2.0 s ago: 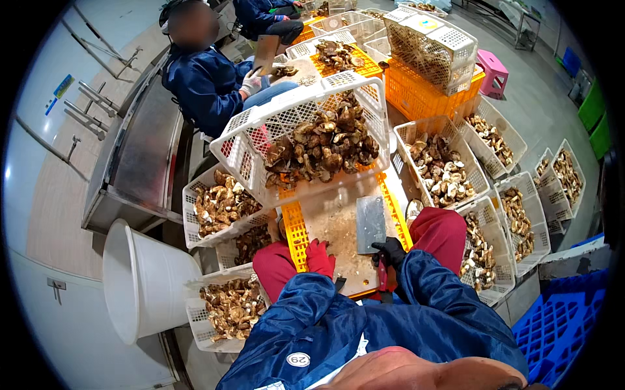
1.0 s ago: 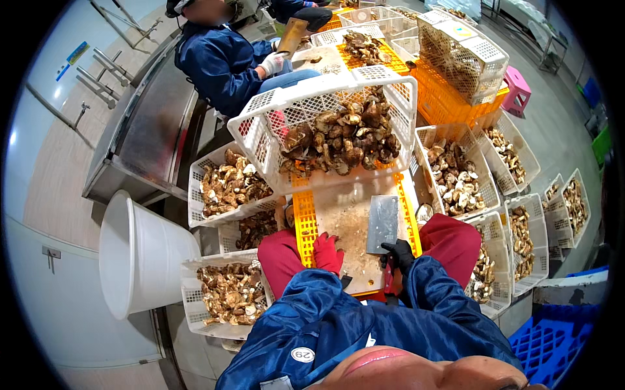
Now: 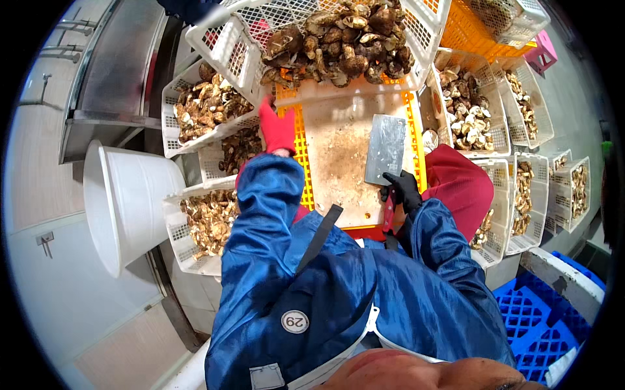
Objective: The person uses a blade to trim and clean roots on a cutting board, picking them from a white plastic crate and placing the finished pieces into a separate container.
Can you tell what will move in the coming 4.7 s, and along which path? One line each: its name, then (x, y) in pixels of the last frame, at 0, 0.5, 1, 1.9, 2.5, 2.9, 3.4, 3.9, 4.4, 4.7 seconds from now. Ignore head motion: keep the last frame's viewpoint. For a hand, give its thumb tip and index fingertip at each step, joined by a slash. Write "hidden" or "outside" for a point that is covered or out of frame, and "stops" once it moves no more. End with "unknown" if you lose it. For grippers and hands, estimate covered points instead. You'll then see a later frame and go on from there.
steel cleaver with red handle: (385, 158) (386, 160) (387, 160) (387, 155) (384, 158) (384, 156) (382, 156) (380, 155) (384, 157) (396, 151)
brown mushroom with long stem: (282, 44) (293, 40) (272, 22) (351, 139) (350, 149) (344, 139) (359, 143) (340, 152) (338, 148) (342, 144)
left hand: (296, 109)/(275, 96) (293, 50)/(281, 33) (280, 33)/(256, 11) (347, 137)/(344, 120) (349, 158)/(341, 155) (346, 157)/(339, 151) (343, 146)/(360, 148) (334, 166)/(325, 156) (329, 160)/(318, 154) (332, 158)/(321, 150)
right hand: (386, 174)/(386, 172) (386, 176)/(387, 180) (385, 178)/(386, 178) (386, 169)/(386, 170) (385, 170)/(385, 170) (383, 172)/(383, 169) (385, 171)/(385, 171) (382, 171)/(382, 170) (388, 173)/(388, 171) (400, 179)/(402, 174)

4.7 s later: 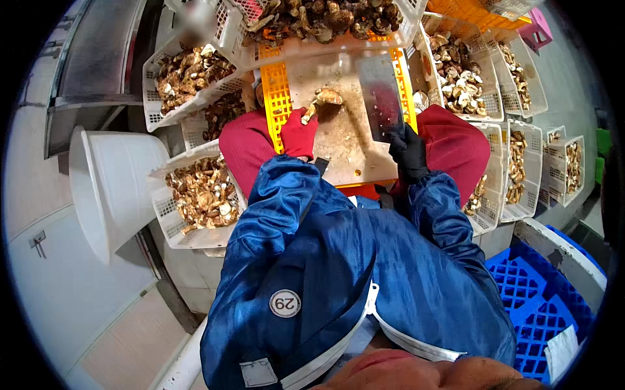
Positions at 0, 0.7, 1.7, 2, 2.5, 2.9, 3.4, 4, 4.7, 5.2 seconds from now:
steel cleaver with red handle: (383, 105) (324, 118) (361, 111) (352, 114) (332, 113) (350, 91) (382, 113) (383, 106) (377, 110) (375, 111)
brown mushroom with long stem: (324, 100) (329, 104) (327, 110) (316, 107) (308, 109) (302, 114) (281, 103) hidden hidden hidden
mushroom cap piece: hidden hidden hidden hidden (320, 97) (320, 97) (320, 97) (310, 88) hidden hidden
left hand: (315, 117)/(303, 109) (320, 134)/(313, 127) (324, 124)/(315, 117) (310, 107)/(302, 108) (301, 119)/(297, 116) (300, 119)/(298, 110) (272, 94)/(279, 92) (320, 103)/(305, 105) (194, 155)/(183, 143) (347, 132)/(350, 131)
right hand: (388, 134)/(390, 129) (354, 142)/(354, 137) (384, 140)/(390, 142) (381, 142)/(387, 142) (363, 135)/(368, 133) (373, 122)/(376, 121) (387, 129)/(386, 126) (387, 123)/(387, 122) (382, 124)/(381, 123) (377, 124)/(378, 124)

